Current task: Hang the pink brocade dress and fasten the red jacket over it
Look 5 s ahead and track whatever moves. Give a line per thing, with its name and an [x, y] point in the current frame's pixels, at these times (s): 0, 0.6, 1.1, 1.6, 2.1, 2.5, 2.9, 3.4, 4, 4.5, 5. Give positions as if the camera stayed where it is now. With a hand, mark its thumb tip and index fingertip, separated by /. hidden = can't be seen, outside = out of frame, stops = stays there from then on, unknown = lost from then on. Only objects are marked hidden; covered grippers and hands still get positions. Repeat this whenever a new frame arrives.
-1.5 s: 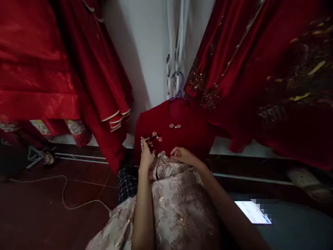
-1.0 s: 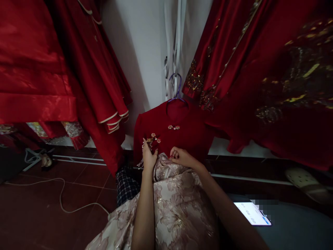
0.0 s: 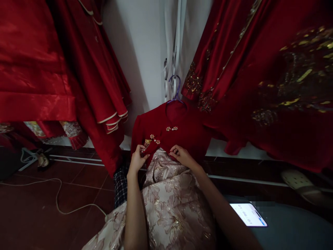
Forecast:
left hand: [149, 155]/[146, 151] [146, 155]/[145, 153] [162, 156]/[163, 152] [160, 154]/[160, 152] [162, 156]/[162, 155] [163, 155]/[163, 155] [163, 155]/[163, 154] [164, 155]/[164, 154] [163, 157]/[162, 153] stops
right hand: [171, 154]/[171, 153] [174, 153]/[175, 152] [171, 151]/[172, 149] [166, 154]/[167, 151] [165, 154]/[165, 151] [166, 153]/[166, 151] [166, 152]/[166, 150] [167, 152]/[166, 148] [168, 157]/[166, 150] [168, 156]/[168, 153] [168, 155]/[168, 151]

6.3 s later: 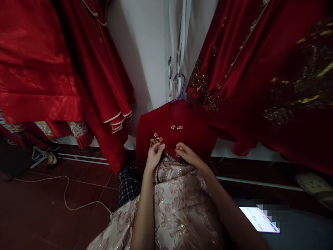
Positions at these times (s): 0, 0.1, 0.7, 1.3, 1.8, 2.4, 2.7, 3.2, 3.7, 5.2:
red jacket with flower clasps: [176, 136] [176, 136] [176, 136] [177, 136] [177, 136] [177, 136] [177, 126] [178, 126] [150, 162] [150, 162]
pink brocade dress: [174, 204] [174, 204] [174, 204] [174, 204] [174, 204] [174, 204] [174, 204] [179, 192] [176, 191] [173, 196]
left hand: [164, 146]/[164, 145] [159, 143]/[162, 142] [162, 140]/[161, 138] [179, 129]/[178, 128] [180, 129]/[183, 128] [177, 130]/[181, 127] [158, 121]/[157, 109] [138, 122]/[141, 120] [149, 124]/[145, 116] [181, 145]/[179, 143]
right hand: [176, 153]/[177, 151] [176, 153]/[178, 152] [177, 157]/[179, 156] [182, 159]/[183, 158] [184, 146]/[184, 145] unknown

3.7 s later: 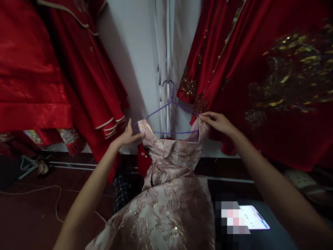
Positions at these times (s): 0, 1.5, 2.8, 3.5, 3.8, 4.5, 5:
red jacket with flower clasps: [144, 160] [144, 160] [144, 160] [144, 160] [143, 168] [130, 147] [145, 146]
left hand: [141, 128]/[137, 120] [172, 148]/[171, 146] [137, 133]/[137, 133] [140, 132]/[142, 130] [147, 160]/[147, 155] [133, 117]/[133, 119] [165, 114]/[163, 117]
right hand: [201, 119]/[199, 118] [223, 129]/[222, 127] [205, 114]/[203, 112] [202, 114]/[201, 114] [201, 115]/[200, 115] [203, 114]/[202, 114] [198, 113]/[201, 119]

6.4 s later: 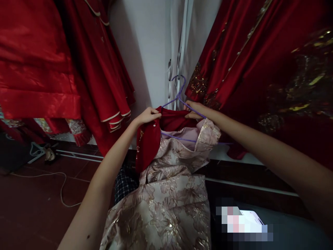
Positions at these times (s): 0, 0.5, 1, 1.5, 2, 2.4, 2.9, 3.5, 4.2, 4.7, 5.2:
red jacket with flower clasps: [155, 132] [164, 128] [177, 126] [176, 126] [182, 133] [177, 136] [176, 138] stops
left hand: [161, 116]/[157, 121] [161, 116]/[156, 120] [163, 118]/[158, 122] [164, 122]/[160, 123] [162, 127]/[160, 124] [171, 129]/[172, 131] [171, 137]/[168, 135] [172, 140]/[173, 139] [176, 143]/[176, 138] [170, 144]/[172, 140] [161, 145]/[161, 144]
right hand: [187, 117]/[186, 110] [240, 119]/[234, 115] [195, 125]/[201, 124] [183, 130]/[190, 129] [181, 136]/[182, 133] [176, 137]/[177, 133] [176, 137]/[175, 132] [176, 138]/[174, 133] [176, 141]/[176, 130] [184, 143]/[182, 144] [175, 155]/[174, 145]

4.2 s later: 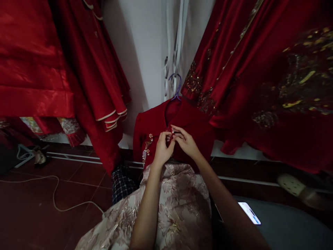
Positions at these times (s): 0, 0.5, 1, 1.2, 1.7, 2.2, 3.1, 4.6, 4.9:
left hand: [174, 140]/[174, 136] [167, 142]/[170, 138] [159, 143]/[158, 142] [153, 139]/[152, 138] [149, 142]/[152, 140] [165, 149]/[164, 148] [159, 146]/[158, 142] [152, 141]/[152, 138] [147, 150]/[150, 145]
right hand: [174, 139]/[173, 128] [182, 141]/[179, 142] [173, 153]/[171, 143] [179, 148]/[180, 146] [189, 147]/[192, 146] [187, 139]/[197, 127] [167, 149]/[168, 143] [156, 137]/[156, 135] [165, 145]/[163, 145]

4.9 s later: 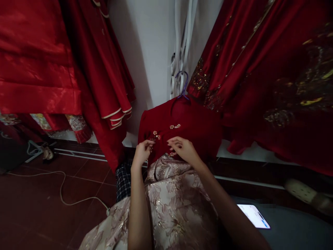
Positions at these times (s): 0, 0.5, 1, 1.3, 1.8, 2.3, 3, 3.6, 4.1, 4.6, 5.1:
left hand: [151, 148]/[155, 144] [153, 154]/[153, 147] [153, 151]/[153, 147] [165, 151]/[164, 146] [166, 153]/[165, 150] [165, 153]/[164, 153] [166, 152]/[164, 153] [161, 152]/[159, 150] [167, 154]/[162, 153] stops
right hand: [170, 144]/[168, 144] [172, 157]/[172, 153] [173, 154]/[175, 153] [176, 154]/[179, 152] [171, 150]/[173, 149] [170, 149]/[172, 149] [169, 150]/[170, 149] [174, 148]/[173, 147] [173, 149]/[171, 148] [172, 152]/[171, 150] [169, 155]/[169, 151]

